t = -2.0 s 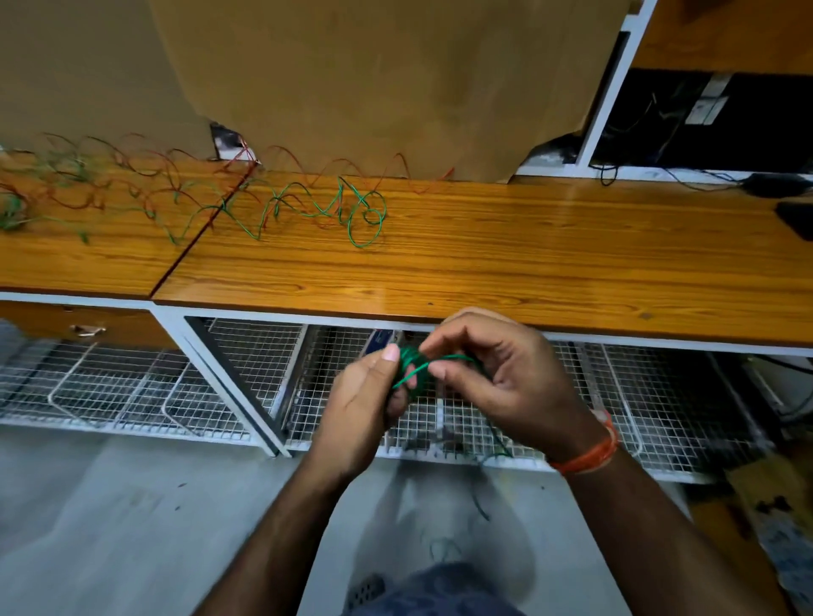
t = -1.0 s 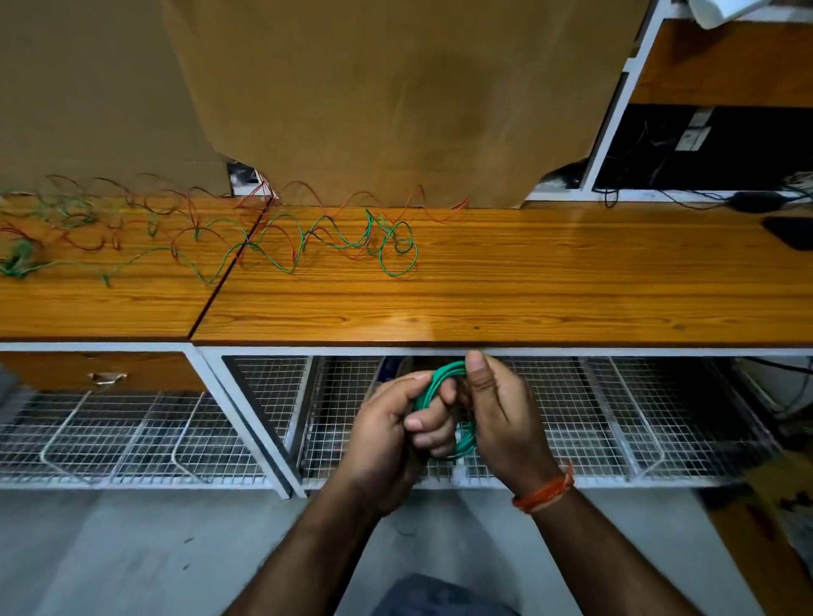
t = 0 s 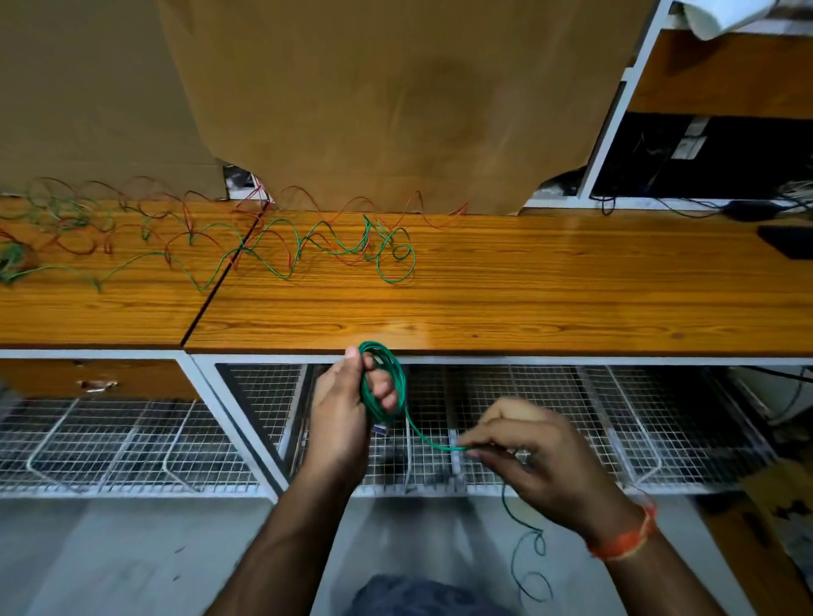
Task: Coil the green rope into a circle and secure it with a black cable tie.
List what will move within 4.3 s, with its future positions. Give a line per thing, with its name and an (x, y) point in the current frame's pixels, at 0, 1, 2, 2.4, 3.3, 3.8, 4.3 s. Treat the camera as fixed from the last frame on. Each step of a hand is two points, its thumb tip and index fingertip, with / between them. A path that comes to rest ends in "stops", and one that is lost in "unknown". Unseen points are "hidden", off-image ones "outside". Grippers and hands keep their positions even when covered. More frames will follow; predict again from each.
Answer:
green rope: (385, 381) (453, 398) (536, 374) (498, 371) (611, 411) (586, 400) (500, 380)
left hand: (351, 347)/(372, 365) (426, 363)/(439, 390) (506, 342)/(521, 360) (461, 349)/(483, 361) (589, 381)/(601, 412) (571, 369)/(586, 392) (479, 340)/(504, 362)
right hand: (466, 445)/(455, 437) (467, 347)/(446, 377) (558, 353)/(533, 378) (616, 410)/(612, 407) (605, 372)/(603, 362) (584, 362)/(575, 386) (511, 344)/(506, 376)

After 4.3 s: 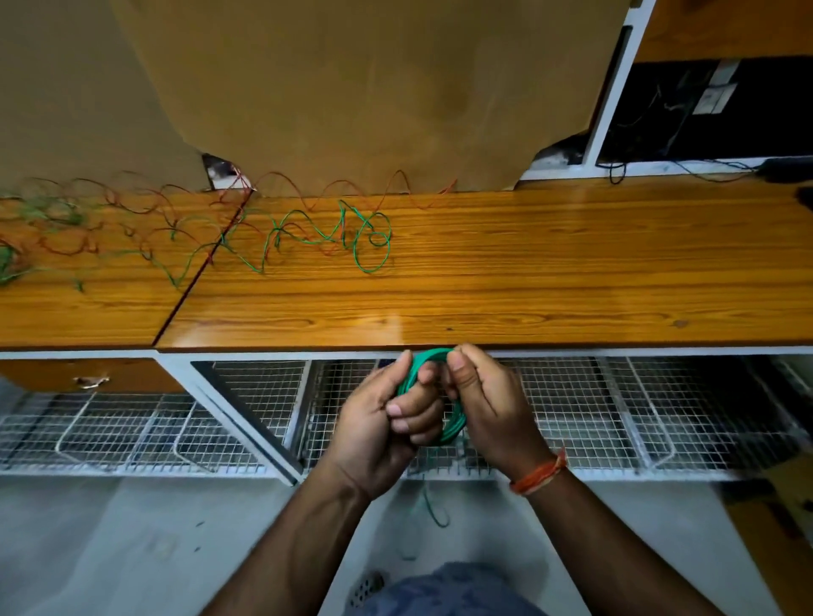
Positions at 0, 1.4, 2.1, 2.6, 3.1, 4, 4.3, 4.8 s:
green rope: (436, 391) (403, 356) (431, 359) (368, 340) (391, 348) (390, 350) (363, 348) (360, 340)
left hand: (413, 347)/(432, 374) (400, 354)/(409, 382) (409, 333)/(427, 359) (331, 317)/(349, 327) (379, 332)/(397, 371) (348, 327)/(369, 351) (320, 327)/(342, 340) (360, 336)/(379, 361)
right hand: (452, 351)/(449, 384) (428, 328)/(421, 320) (441, 333)/(431, 354) (443, 406)/(444, 414) (413, 349)/(409, 358) (429, 366)/(416, 358) (420, 409)/(420, 404) (401, 390)/(388, 402)

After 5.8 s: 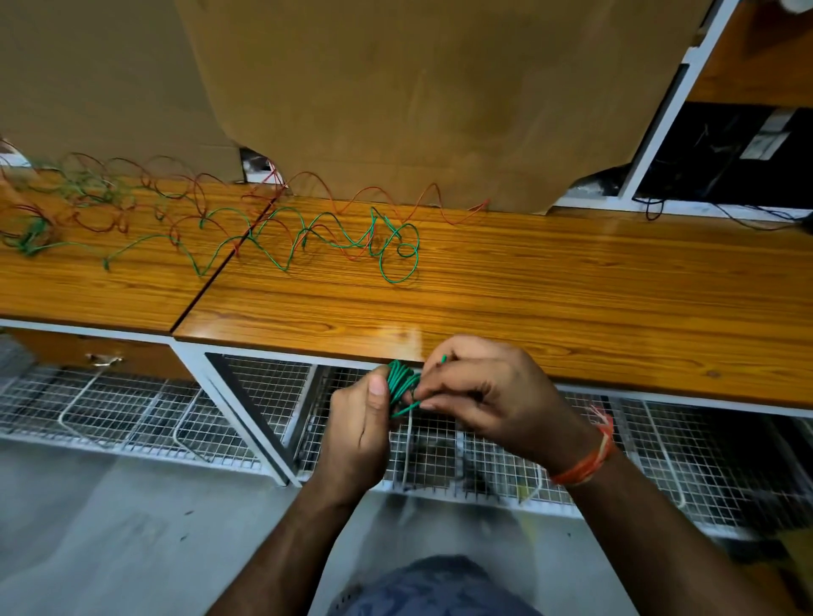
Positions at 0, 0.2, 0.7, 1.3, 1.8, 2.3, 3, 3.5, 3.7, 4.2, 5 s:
green rope: (403, 385) (409, 394) (397, 398) (402, 422) (351, 409) (342, 409) (580, 395) (682, 372) (693, 341) (739, 308) outside
left hand: (376, 367)/(405, 397) (380, 372)/(408, 400) (366, 372)/(407, 402) (393, 394)/(393, 434) (334, 391)/(328, 433) (330, 375)/(330, 421) (581, 364)/(565, 357) (672, 334)/(662, 336) (675, 309)/(682, 310) (739, 280)/(739, 280) outside
right hand: (423, 398)/(419, 390) (427, 366)/(433, 366) (415, 396)/(414, 393) (406, 387)/(397, 390) (390, 382)/(382, 364) (361, 408)/(357, 380) (605, 375)/(607, 348) (730, 340)/(688, 341) (732, 310)/(721, 293) (774, 288)/(753, 291) outside

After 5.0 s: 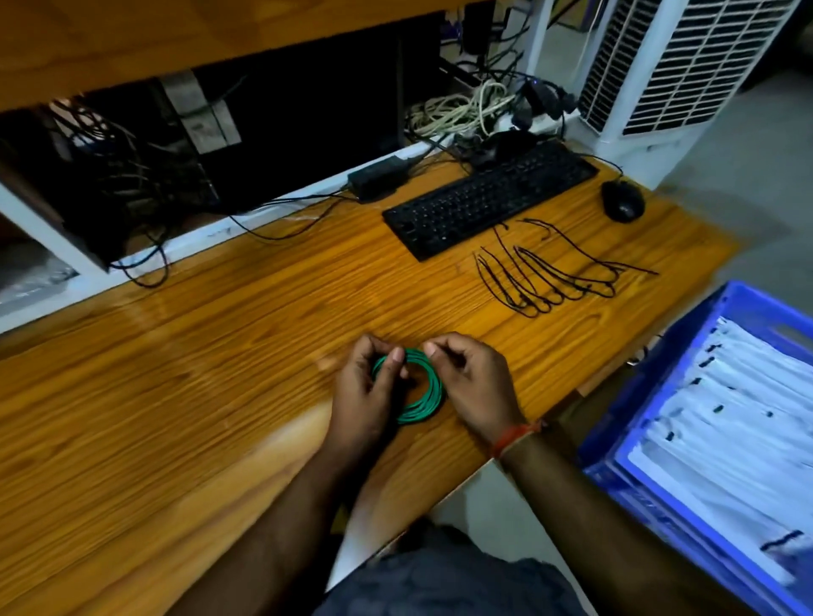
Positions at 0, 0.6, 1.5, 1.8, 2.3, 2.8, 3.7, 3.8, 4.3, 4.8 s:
black cable tie: (490, 285) (488, 280) (451, 298) (446, 314) (420, 372) (417, 370) (395, 360) (395, 360) (420, 357) (410, 334)
left hand: (400, 350)/(396, 363) (397, 344)/(396, 354) (390, 343)/(393, 352) (390, 340)/(389, 344) (387, 342)/(386, 350) (377, 346)/(386, 349) (386, 341)/(400, 344) (386, 338)/(401, 348) (391, 339)/(406, 350) (403, 340)/(405, 377)
right hand: (431, 346)/(426, 349) (494, 308)/(499, 315) (455, 294)/(450, 305) (437, 336)/(444, 301) (419, 368)/(418, 367) (424, 365)/(421, 367) (411, 369)/(406, 364) (412, 367)/(405, 362) (418, 369)/(410, 354) (429, 340)/(428, 336)

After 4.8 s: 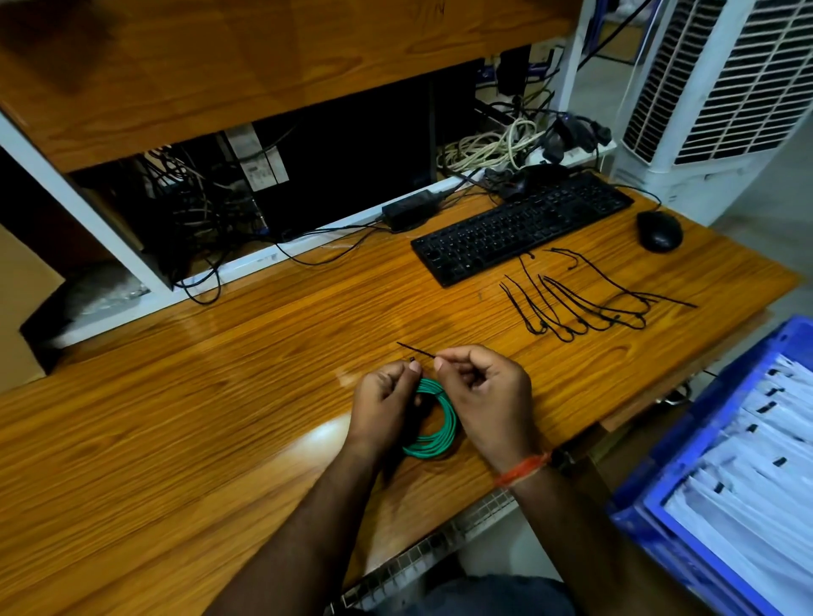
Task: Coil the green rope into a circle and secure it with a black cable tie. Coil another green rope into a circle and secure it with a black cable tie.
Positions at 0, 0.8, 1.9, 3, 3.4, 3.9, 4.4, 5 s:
green rope: (428, 419) (428, 420) (430, 426) (435, 430) (436, 430) (417, 424) (378, 363) (354, 317)
black cable tie: (426, 356) (429, 362) (420, 366) (430, 378) (425, 367) (403, 334) (355, 287) (330, 273)
left hand: (418, 361)/(418, 397) (420, 366)/(421, 394) (420, 368)/(427, 391) (426, 375)/(426, 397) (426, 375)/(429, 395) (410, 369)/(420, 384) (363, 332)/(364, 357) (332, 296)/(336, 311)
right hand: (440, 361)/(439, 357) (449, 357)/(447, 350) (430, 366)/(435, 368) (429, 337)/(446, 366) (414, 337)/(418, 346) (408, 274)/(403, 288) (368, 230)/(360, 241) (395, 284)/(387, 280)

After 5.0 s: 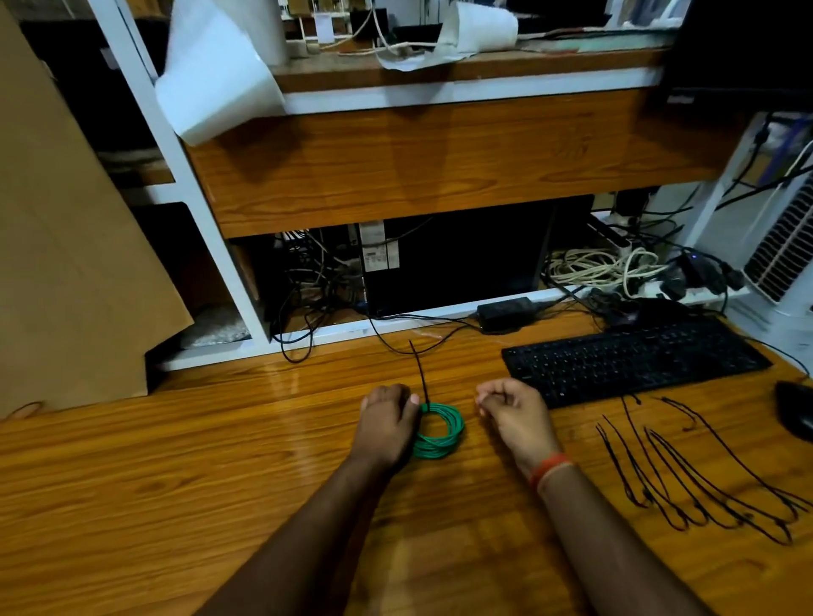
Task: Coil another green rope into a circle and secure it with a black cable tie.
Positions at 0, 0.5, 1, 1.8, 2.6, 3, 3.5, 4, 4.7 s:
green rope: (436, 431) (416, 437) hidden hidden hidden hidden hidden hidden hidden
black cable tie: (422, 377) (397, 385) hidden hidden hidden hidden hidden hidden hidden
left hand: (415, 394)/(413, 407) (194, 518)/(203, 500) outside outside outside outside outside outside outside
right hand: (481, 399)/(475, 394) (261, 497)/(250, 501) outside outside outside outside outside outside outside

